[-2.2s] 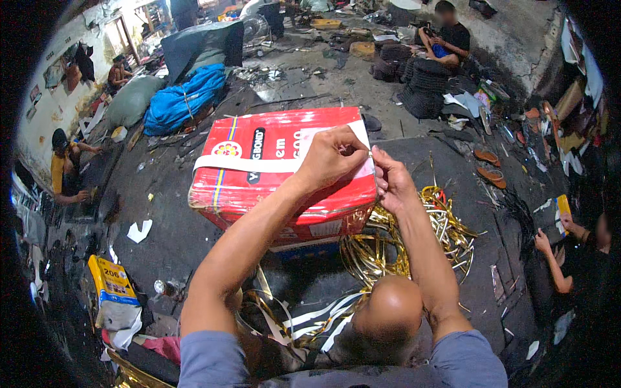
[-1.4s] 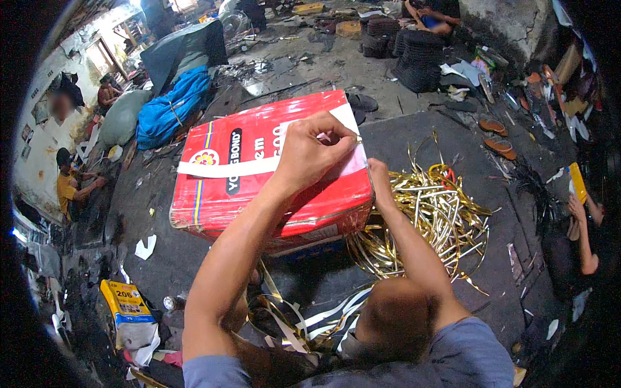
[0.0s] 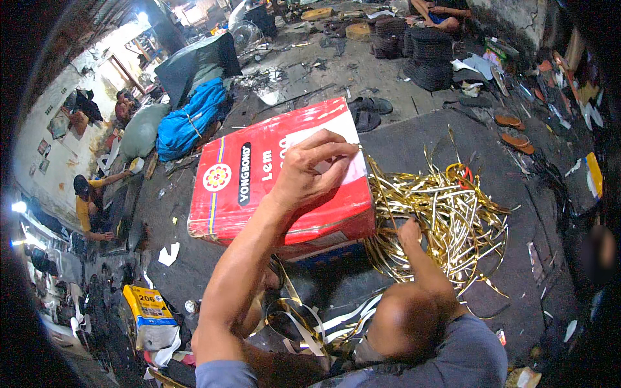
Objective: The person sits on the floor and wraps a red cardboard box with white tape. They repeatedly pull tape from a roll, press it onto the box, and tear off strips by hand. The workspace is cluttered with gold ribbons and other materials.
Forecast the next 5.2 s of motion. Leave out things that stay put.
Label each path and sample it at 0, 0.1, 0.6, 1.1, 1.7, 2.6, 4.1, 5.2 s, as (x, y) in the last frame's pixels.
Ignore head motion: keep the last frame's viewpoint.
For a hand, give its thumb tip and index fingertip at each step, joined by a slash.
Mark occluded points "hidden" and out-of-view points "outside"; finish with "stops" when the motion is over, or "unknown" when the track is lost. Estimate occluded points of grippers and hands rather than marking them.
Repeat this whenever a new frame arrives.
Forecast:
gold strip with white backing: (379, 189) (379, 194) (422, 219) hidden hidden hidden hidden hidden
gold strip with white backing: hidden hidden hidden (335, 322) (293, 253) (231, 196) (256, 186) (303, 169)
left hand: (344, 157)/(355, 151) (339, 163)/(351, 152) (408, 217)/(402, 191) (368, 313)/(365, 305) (301, 266)/(296, 260) (341, 159)/(337, 153) (355, 150)/(352, 153) (370, 149)/(368, 149)
right hand: (400, 221)/(407, 222) (402, 220)/(410, 219) (427, 227)/(430, 224) (474, 240)/(475, 238) (360, 265)/(358, 262) (352, 154)/(354, 145) (365, 133)/(376, 152) (388, 174)/(385, 175)

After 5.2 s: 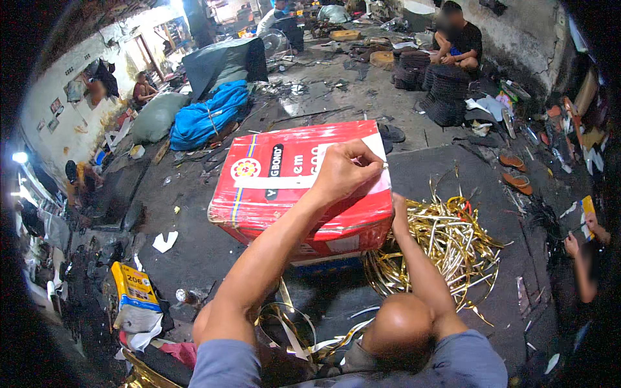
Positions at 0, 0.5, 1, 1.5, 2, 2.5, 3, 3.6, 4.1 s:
gold strip with white backing: (309, 181) (372, 196) (375, 203) (381, 207) (389, 223) hidden hidden hidden hidden
gold strip with white backing: hidden hidden hidden hidden hidden hidden (344, 308) (326, 306) (298, 300)
left hand: (375, 168)/(373, 168) (364, 166)/(363, 166) (362, 167)/(360, 167) (361, 170)/(367, 165) (368, 189)/(369, 161) (355, 331)/(344, 302) (350, 310)/(337, 311) (320, 313)/(319, 286) (302, 320)/(287, 292)
right hand: (383, 196)/(380, 197) (378, 232)/(380, 237) (387, 244)/(393, 244) (395, 244)/(398, 244) (399, 250)/(405, 246) (476, 241)/(474, 242) (445, 259)/(445, 261) (331, 330)/(315, 282) (302, 344)/(281, 287)

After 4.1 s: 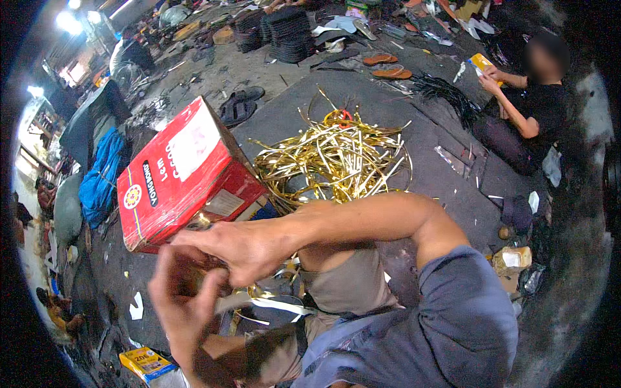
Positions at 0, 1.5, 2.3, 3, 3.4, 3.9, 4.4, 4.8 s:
gold strip with white backing: (202, 260) (139, 203) (141, 198) (144, 196) (146, 194) (164, 185) (220, 143) (259, 155)
left hand: (217, 276)/(189, 256) (210, 143)/(207, 138) (214, 136)/(211, 136) (217, 129)/(217, 130) stops
right hand: (231, 298)/(185, 256) (215, 138)/(214, 130) (224, 125)/(224, 121) (227, 114)/(239, 123) (234, 108)/(240, 124) (224, 110)/(234, 117) (268, 165)/(270, 170) (300, 191)/(303, 192)

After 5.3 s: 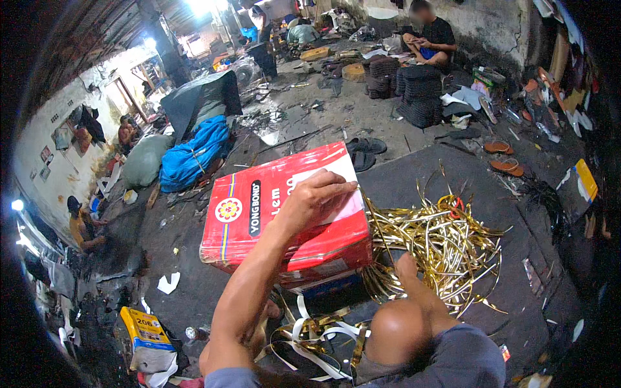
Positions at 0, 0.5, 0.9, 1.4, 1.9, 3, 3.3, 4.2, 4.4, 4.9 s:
gold strip with white backing: (376, 225) (385, 223) (392, 227) hidden hidden hidden hidden hidden hidden hidden
gold strip with white backing: hidden hidden hidden hidden (363, 326) (247, 271) (241, 214) (238, 216) (237, 214) (246, 212)
left hand: (345, 196)/(355, 187) (350, 197)/(360, 186) (365, 210)/(371, 178) (368, 323)/(370, 295) (359, 322)/(356, 323) (233, 279)/(238, 275) (193, 220)/(192, 219) (348, 197)/(346, 193) (348, 195)/(343, 190) (344, 193)/(341, 191)
right hand: (399, 261)/(402, 261) (414, 253)/(416, 254) (414, 252)/(419, 252) (417, 267)/(419, 271) (438, 271)/(439, 268) (367, 226)/(372, 215) (353, 186)/(357, 187) (357, 196)/(361, 189) (358, 196)/(358, 186) (356, 184)/(362, 175)

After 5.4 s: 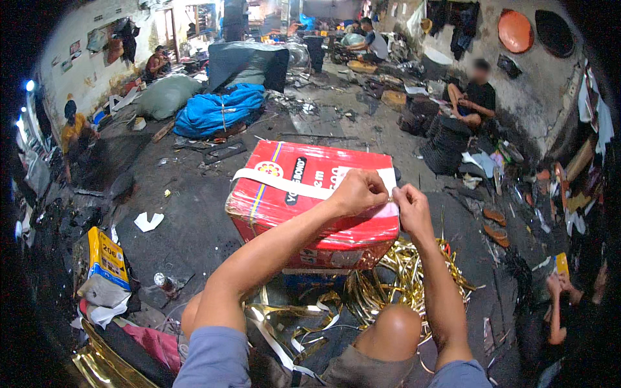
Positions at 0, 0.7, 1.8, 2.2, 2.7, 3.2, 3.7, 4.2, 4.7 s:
gold strip with white backing: (281, 183) (298, 189) (374, 217) (371, 238) (373, 238) (385, 278) hidden hidden hidden
gold strip with white backing: hidden hidden hidden hidden hidden hidden (322, 324) (369, 349) (282, 271)
left hand: (383, 196)/(382, 195) (385, 195)/(382, 196) (383, 195)/(381, 196) (381, 197)/(386, 195) (372, 203)/(386, 196) (403, 215)/(406, 188) (319, 326)/(319, 321) (349, 290)/(334, 279) (246, 232)/(238, 232)
right hand: (393, 187)/(396, 201) (390, 168)/(394, 180) (366, 259)/(364, 263) (368, 279)/(370, 280) (377, 276)/(383, 278) (393, 283)/(394, 285) (452, 283)/(453, 282) (335, 311)/(335, 275) (335, 336)/(330, 276)

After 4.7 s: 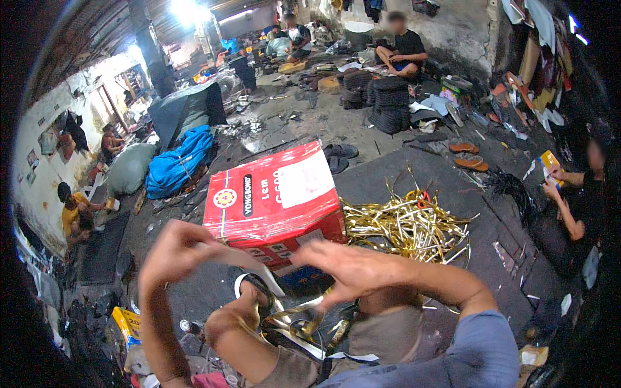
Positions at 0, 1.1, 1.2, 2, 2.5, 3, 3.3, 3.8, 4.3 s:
gold strip with white backing: (254, 267) (240, 208) (240, 207) (239, 205) (240, 205) (246, 206) (249, 205) (254, 206) (285, 203)
left hand: (217, 247)/(214, 250) (321, 184)/(315, 181) (322, 185)/(316, 181) (320, 185)/(318, 182) (317, 185)/(314, 183) (325, 177)/(323, 177) stops
right hand: (323, 308)/(296, 258) (320, 180)/(325, 173) (323, 182)/(325, 175) (325, 184)/(325, 179) (324, 181)/(326, 177) (324, 171)/(339, 180) (336, 171)/(341, 178) (327, 158)/(335, 164) (349, 213)/(349, 216)

